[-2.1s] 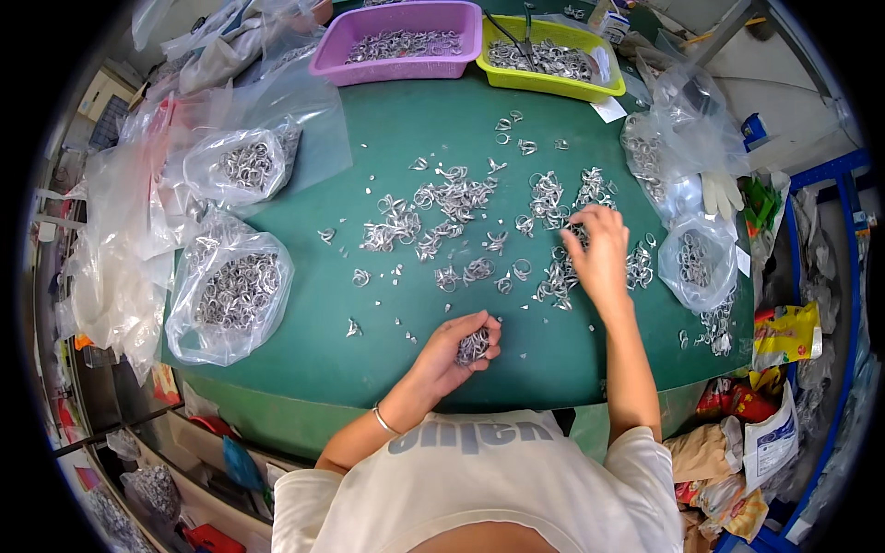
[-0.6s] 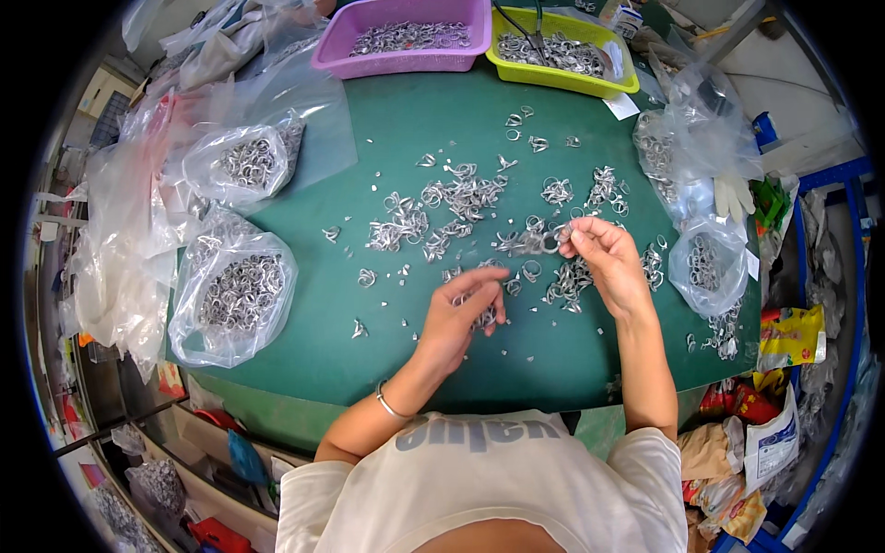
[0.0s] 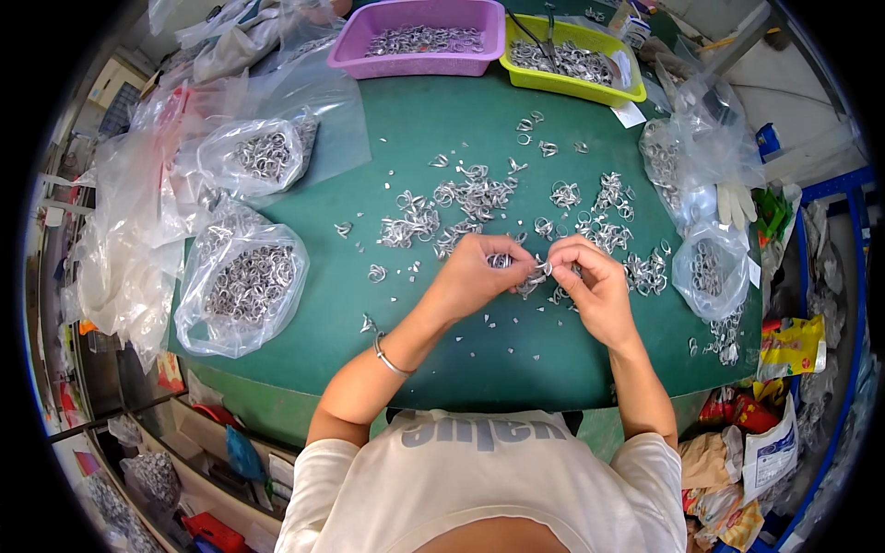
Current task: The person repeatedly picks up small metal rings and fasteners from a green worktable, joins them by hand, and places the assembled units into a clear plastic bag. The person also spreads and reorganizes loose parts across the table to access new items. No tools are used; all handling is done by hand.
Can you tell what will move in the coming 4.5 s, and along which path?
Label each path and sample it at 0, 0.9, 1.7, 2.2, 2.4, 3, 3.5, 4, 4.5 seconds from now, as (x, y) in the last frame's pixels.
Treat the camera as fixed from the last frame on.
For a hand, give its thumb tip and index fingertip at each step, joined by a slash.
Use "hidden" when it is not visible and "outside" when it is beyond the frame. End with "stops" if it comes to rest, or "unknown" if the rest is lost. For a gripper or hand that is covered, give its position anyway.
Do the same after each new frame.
handful of silver metal rings: (501, 261) (496, 279) (479, 281) (478, 278) (470, 278) (449, 274) (479, 269) (479, 288) (481, 292)
tangled chain of silver rings: (534, 276) (535, 290) (515, 268) (520, 274) (514, 271) (511, 270) (519, 278) (513, 271) (517, 264)
left hand: (531, 266)/(530, 271) (534, 288)/(531, 293) (489, 248)/(501, 253) (485, 252)/(495, 256) (491, 262)/(499, 262) (474, 260)/(479, 245) (512, 270)/(510, 279) (496, 257)/(503, 269) (497, 265)/(507, 274)
right hand: (553, 268)/(549, 262) (548, 278)/(542, 275) (559, 245)/(551, 252) (533, 269)/(525, 272) (540, 260)/(544, 258) (546, 262)/(536, 264) (538, 278)/(539, 269) (540, 285)/(530, 282) (539, 269)/(527, 292)

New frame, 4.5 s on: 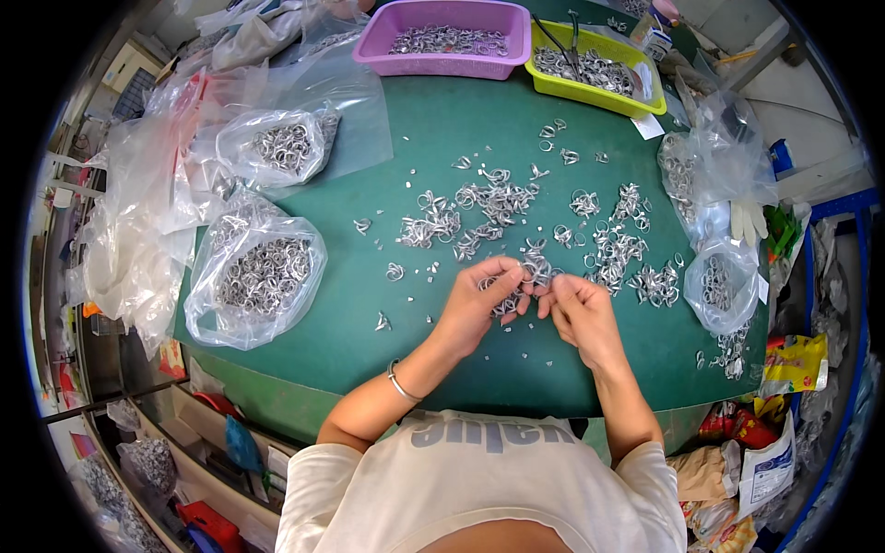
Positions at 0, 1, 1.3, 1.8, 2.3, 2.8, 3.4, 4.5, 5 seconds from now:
handful of silver metal rings: (501, 296) (497, 293) (498, 294) (505, 300) (500, 301) (487, 286) (464, 268) (491, 275) (494, 278)
tangled chain of silver rings: (538, 270) (534, 279) (537, 281) (532, 281) (540, 289) (539, 278) (481, 236) stops
left hand: (519, 270)/(527, 280) (524, 286)/(525, 268) (529, 294)/(528, 276) (530, 295)/(528, 283) (522, 287)/(522, 279) (517, 279)/(519, 277) (480, 260)/(478, 249) (488, 242)/(505, 258) (494, 246)/(514, 254)
right hand: (558, 276)/(545, 298) (548, 284)/(551, 271) (551, 281)/(549, 278) (547, 284)/(545, 283) (555, 279)/(552, 284) (559, 273)/(547, 278) (585, 207)/(588, 197) (579, 128)/(574, 120) (554, 133)/(562, 138)

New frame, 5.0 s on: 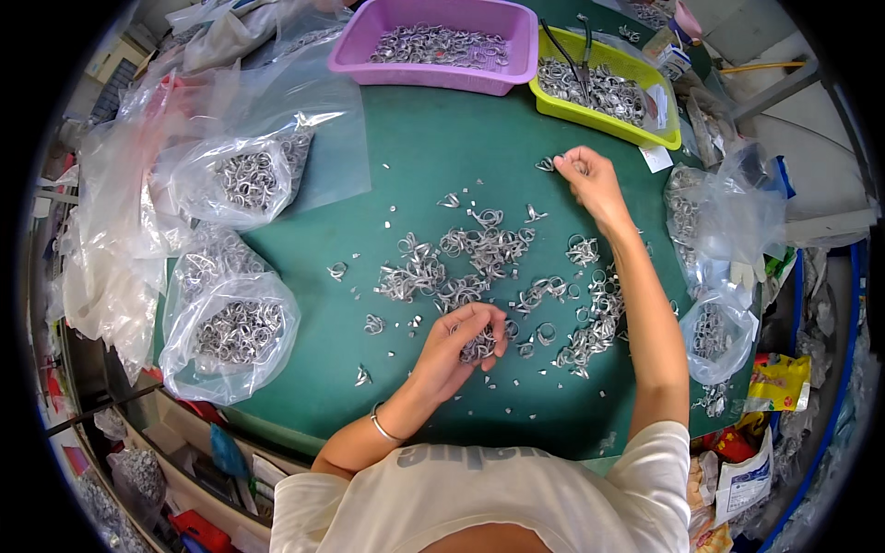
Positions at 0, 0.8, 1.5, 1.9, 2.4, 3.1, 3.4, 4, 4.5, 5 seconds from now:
handful of silver metal rings: (478, 344) (480, 344) (495, 361) (483, 389) (469, 395) (467, 389) (467, 392) (461, 356) (455, 327) (476, 383)
clump of silver rings: (498, 249) (498, 249) (511, 282) (590, 291) (603, 318) (603, 318) (603, 318) (603, 318) (603, 318) hidden
small cluster of silver rings: hidden hidden hidden hidden hidden hidden (511, 254) (500, 337) (496, 345) hidden
left hand: (480, 310)/(501, 316) (476, 314)/(501, 312) (516, 354)/(523, 351) (480, 350)/(512, 365) (472, 369)/(495, 366) (465, 358)/(480, 367) (465, 358)/(475, 378) (477, 334)/(486, 329) (477, 323)/(477, 309) (486, 354)/(503, 362)
right hand: (553, 165)/(562, 170) (601, 206)/(603, 199) (514, 305)/(506, 263) (595, 293)/(591, 266) (515, 243)/(517, 237) (489, 249)/(488, 223) (518, 256)/(515, 251) (520, 331)/(511, 327) (517, 349)/(513, 344) (548, 276)/(554, 269)

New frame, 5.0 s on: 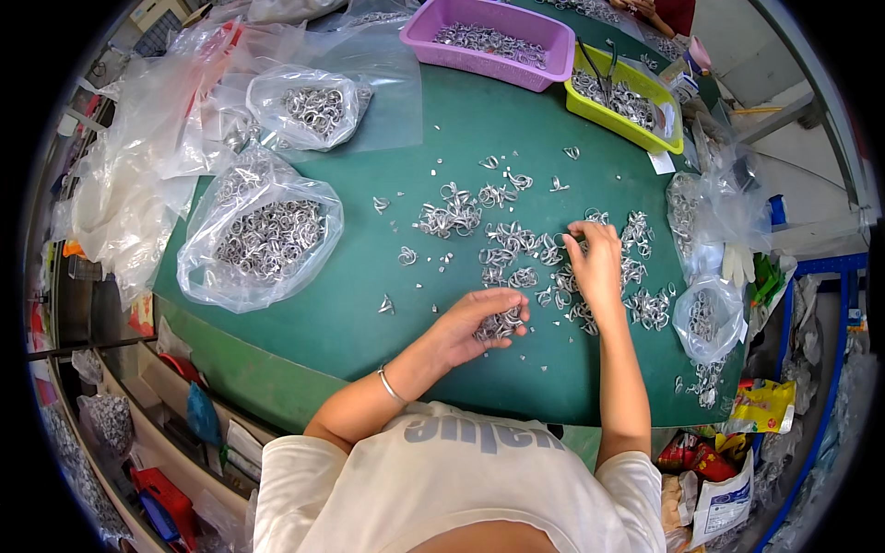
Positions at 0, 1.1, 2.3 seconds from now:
handful of silver metal rings: (498, 322) (496, 321) (502, 347)
tangled chain of silver rings: (509, 242) (509, 242) (545, 215)
left hand: (511, 293)/(525, 305) (493, 287)/(516, 292) (515, 316)/(528, 337)
right hand: (568, 238)/(573, 233) (531, 276)/(526, 251) (564, 217)/(559, 211)

